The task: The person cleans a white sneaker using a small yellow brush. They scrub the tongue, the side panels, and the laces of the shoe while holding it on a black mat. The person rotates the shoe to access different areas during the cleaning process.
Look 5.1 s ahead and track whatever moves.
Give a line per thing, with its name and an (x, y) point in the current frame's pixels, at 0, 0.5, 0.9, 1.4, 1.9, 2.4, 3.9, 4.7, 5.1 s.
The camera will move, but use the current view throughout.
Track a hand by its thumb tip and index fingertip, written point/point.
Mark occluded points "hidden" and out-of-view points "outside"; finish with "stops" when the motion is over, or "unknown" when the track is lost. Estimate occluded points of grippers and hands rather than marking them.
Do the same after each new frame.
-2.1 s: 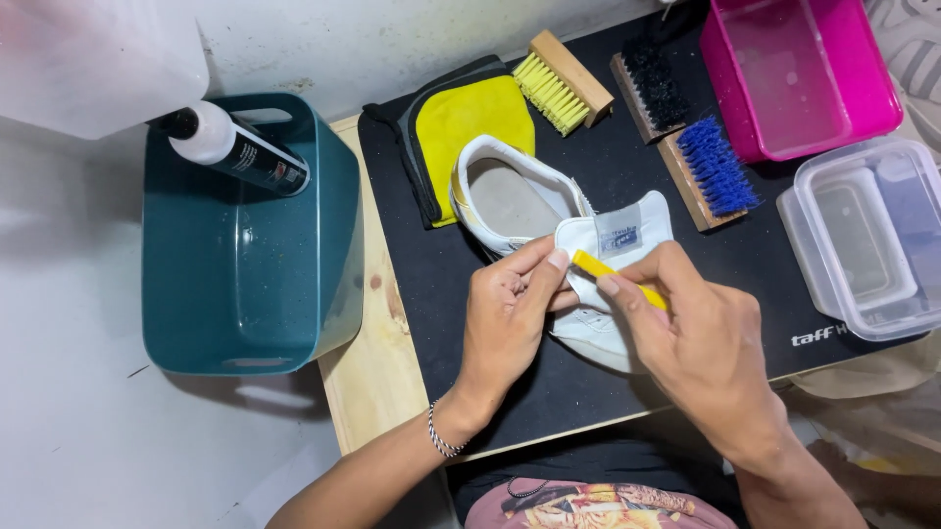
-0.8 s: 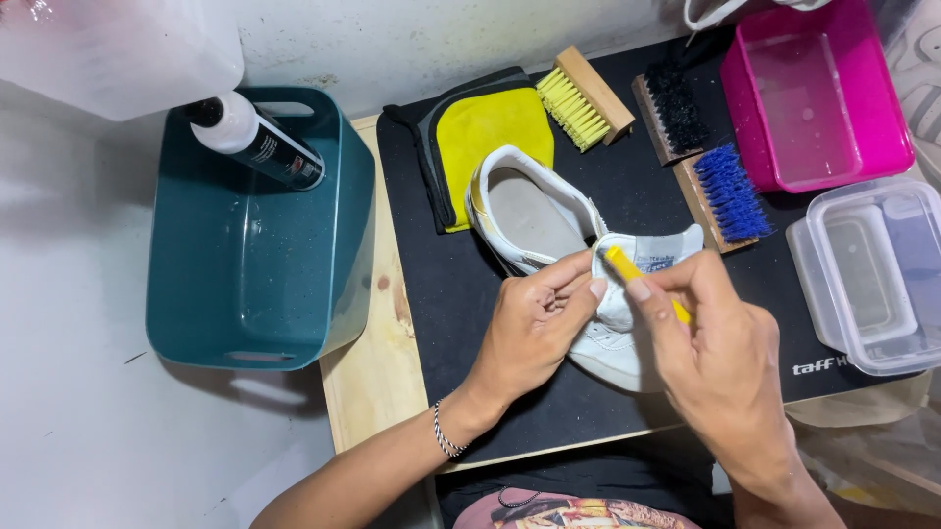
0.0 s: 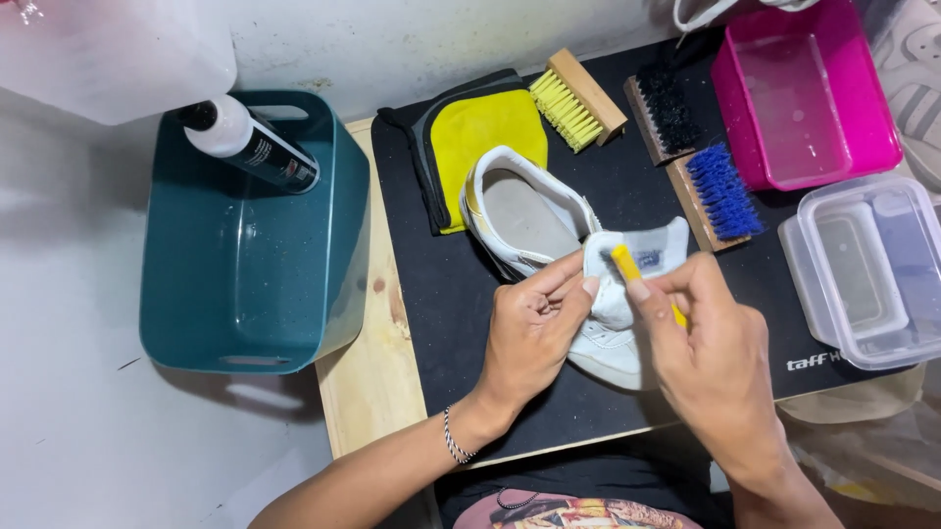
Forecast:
white sneaker with black stripes and gold heel: (559, 264) (562, 264) (558, 264) (562, 267) (560, 264) (561, 265) (584, 270) (581, 267) (576, 269)
small yellow brush: (647, 287) (651, 271) (639, 280) (632, 281) (644, 285) (648, 280) (710, 283) (705, 275) (717, 265)
left hand: (597, 282)/(605, 242) (595, 282)/(600, 240) (591, 278)/(599, 236) (594, 282)/(600, 240) (594, 283)/(602, 243) (591, 279)/(602, 246) (581, 292)/(573, 335) (577, 282)/(599, 288) (574, 279)/(594, 296)
right hand: (639, 290)/(656, 307) (641, 275)/(660, 295) (629, 285)/(651, 306) (626, 280)/(647, 300) (637, 287)/(660, 305) (639, 282)/(666, 305) (663, 283)/(664, 286) (645, 279)/(650, 282) (660, 267)/(667, 269)

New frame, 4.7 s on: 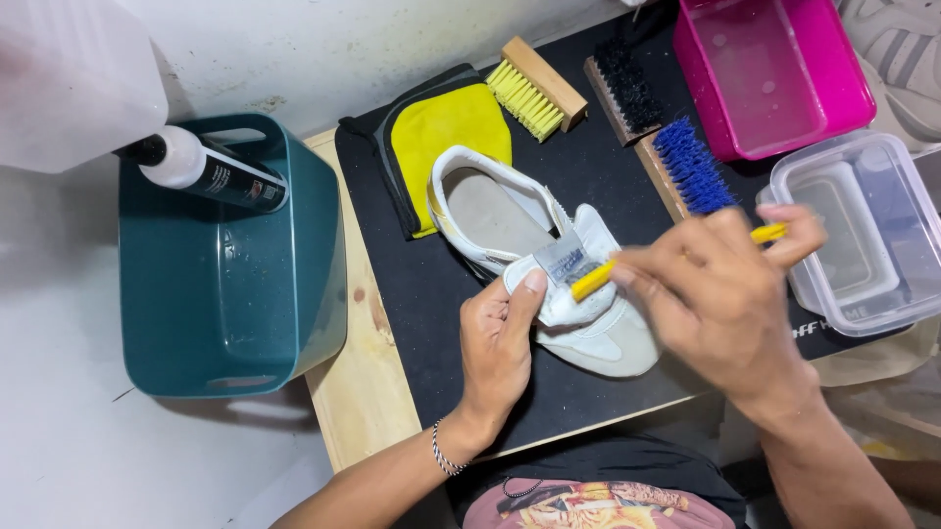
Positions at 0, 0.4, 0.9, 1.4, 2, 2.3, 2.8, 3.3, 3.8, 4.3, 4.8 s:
small yellow brush: (662, 260) (675, 247) (633, 286) (643, 277) (657, 294) (628, 274) (630, 282) (639, 282) (622, 271) (882, 245) (872, 258)
left hand: (536, 278)/(563, 281) (533, 275)/(559, 290) (520, 272)/(538, 304) (520, 268)/(538, 291) (566, 276)/(546, 266) (559, 271)/(555, 223) (558, 270)/(551, 227) (556, 268)/(550, 231) (558, 267)/(555, 238) (556, 271)/(558, 239) (555, 271)/(562, 243)
right hand: (603, 269)/(609, 271) (619, 255)/(627, 256) (590, 283)/(614, 300) (601, 272)/(628, 287) (644, 295)/(658, 297) (619, 278)/(632, 285) (621, 284)/(633, 293) (625, 285)/(639, 293) (616, 275)/(628, 283) (890, 252)/(882, 232) (860, 265)/(850, 233)

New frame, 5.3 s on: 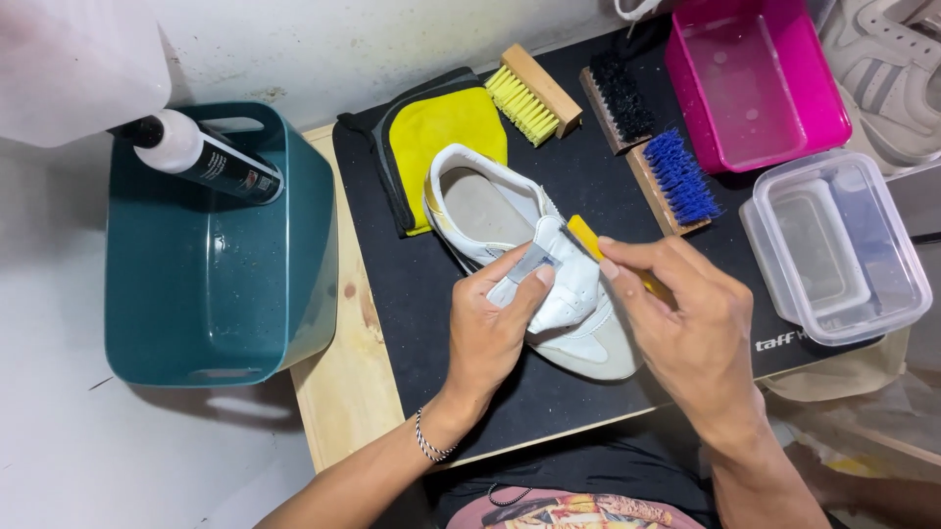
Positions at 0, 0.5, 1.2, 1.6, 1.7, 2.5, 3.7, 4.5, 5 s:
small yellow brush: (617, 262) (614, 283) (618, 281) (618, 285) (613, 277) (610, 270) (593, 263) (609, 286) (607, 285)
right hand: (610, 269)/(605, 253) (613, 292)/(607, 278) (609, 291)/(607, 273) (610, 293)/(606, 281) (604, 285)/(601, 270) (607, 283)/(602, 270) (584, 273)/(587, 260) (597, 288)/(602, 280) (596, 290)/(601, 286)

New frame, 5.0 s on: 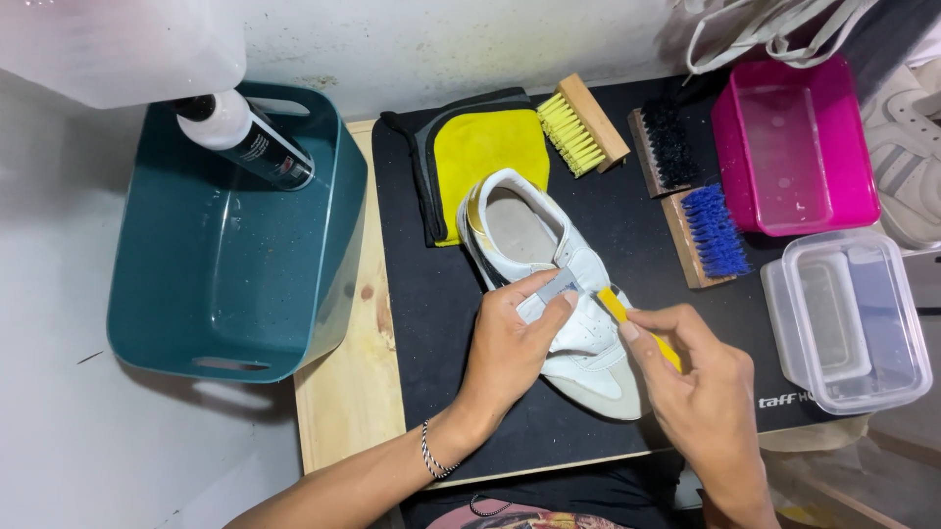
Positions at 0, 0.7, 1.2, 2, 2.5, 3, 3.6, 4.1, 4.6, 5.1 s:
small yellow brush: (638, 328) (623, 289) (676, 333) (621, 316) (618, 295) (619, 286) (622, 269) (638, 306) (615, 292) (641, 342)
right hand: (627, 331)/(632, 328) (621, 291)/(618, 289) (669, 330)/(674, 323) (616, 320)/(619, 319) (614, 306)/(616, 304) (614, 291)/(615, 289) (614, 271)/(620, 276) (628, 310)/(633, 307) (608, 302)/(616, 303) (634, 345)/(638, 348)

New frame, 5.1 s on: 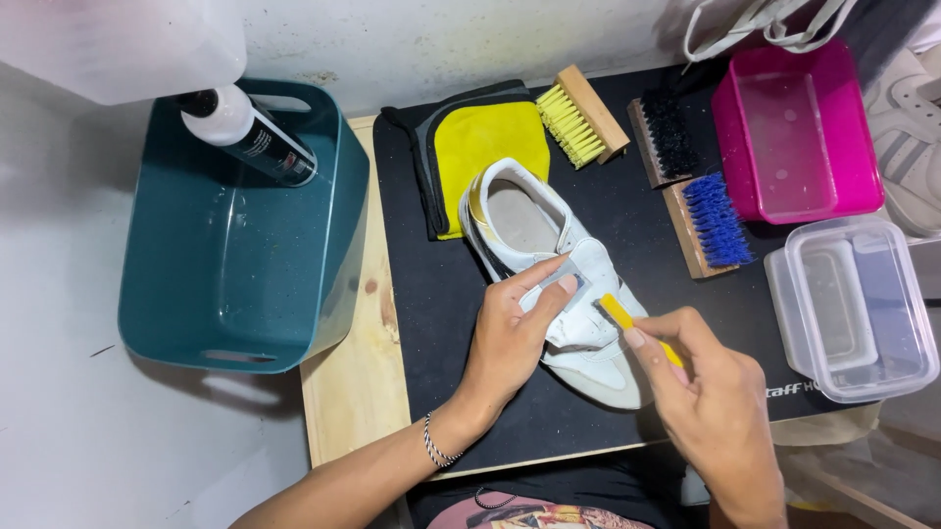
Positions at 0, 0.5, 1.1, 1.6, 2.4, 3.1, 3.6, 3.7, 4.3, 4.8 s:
small yellow brush: (640, 331) (632, 341) (608, 313) (610, 316) (645, 313) (686, 328) (625, 345) (642, 364) (628, 350) (616, 340)
left hand: (571, 279)/(577, 250) (570, 277)/(580, 253) (567, 274)/(576, 252) (565, 273)/(578, 257) (571, 273)/(583, 253) (594, 316)/(598, 310) (589, 271)/(550, 302) (588, 270)/(553, 304) (583, 265)/(549, 302) (581, 267)/(560, 307)
right hand: (633, 333)/(637, 337) (625, 348)/(627, 347) (604, 325)/(611, 321) (605, 328)/(613, 323) (638, 311)/(635, 313) (681, 339)/(689, 329) (624, 353)/(628, 343) (635, 372)/(634, 362) (624, 356)/(629, 352) (613, 348)/(620, 348)

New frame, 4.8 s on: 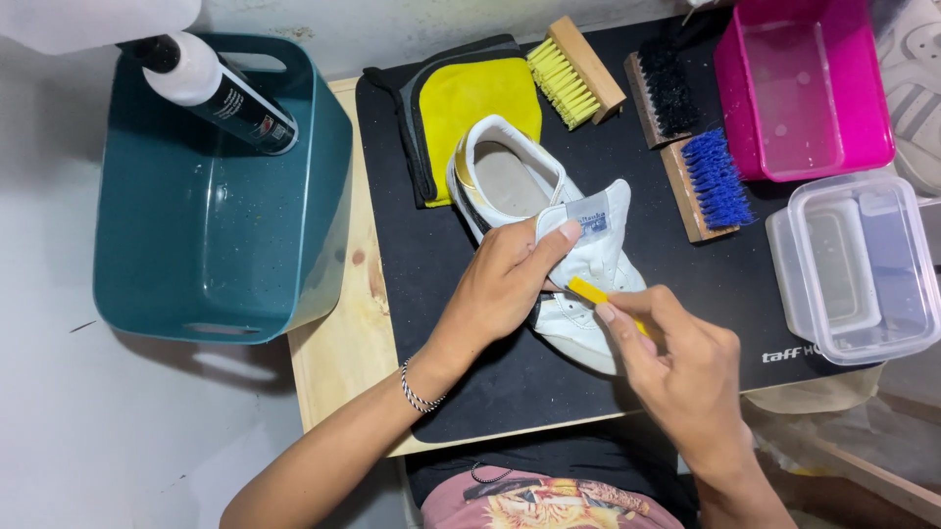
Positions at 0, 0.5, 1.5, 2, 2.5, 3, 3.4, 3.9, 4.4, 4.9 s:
white sneaker with black stripes and gold heel: (548, 242) (551, 246) (565, 245) (582, 240) (565, 306) (568, 304) (568, 305) (551, 309) (547, 301) (552, 284)
small yellow brush: (610, 306) (605, 299) (645, 310) (685, 305) (719, 292) (711, 283) (704, 281) (715, 310) (651, 333) (638, 295)
left hand: (572, 229)/(551, 272) (573, 231)/(558, 272) (575, 244)/(557, 271) (651, 306)/(592, 297) (600, 333)/(565, 380) (594, 295)/(560, 354) (689, 424)/(608, 380) (573, 347)/(591, 342) (575, 333)/(588, 310) (582, 301)/(590, 278)
right hand: (606, 314)/(615, 313) (600, 306)/(611, 307) (632, 313)/(641, 302) (668, 311)/(683, 298) (653, 328)/(713, 267) (635, 324)/(709, 249) (611, 355)/(707, 252) (679, 343)/(705, 281) (644, 331)/(654, 337) (629, 294)/(649, 304)

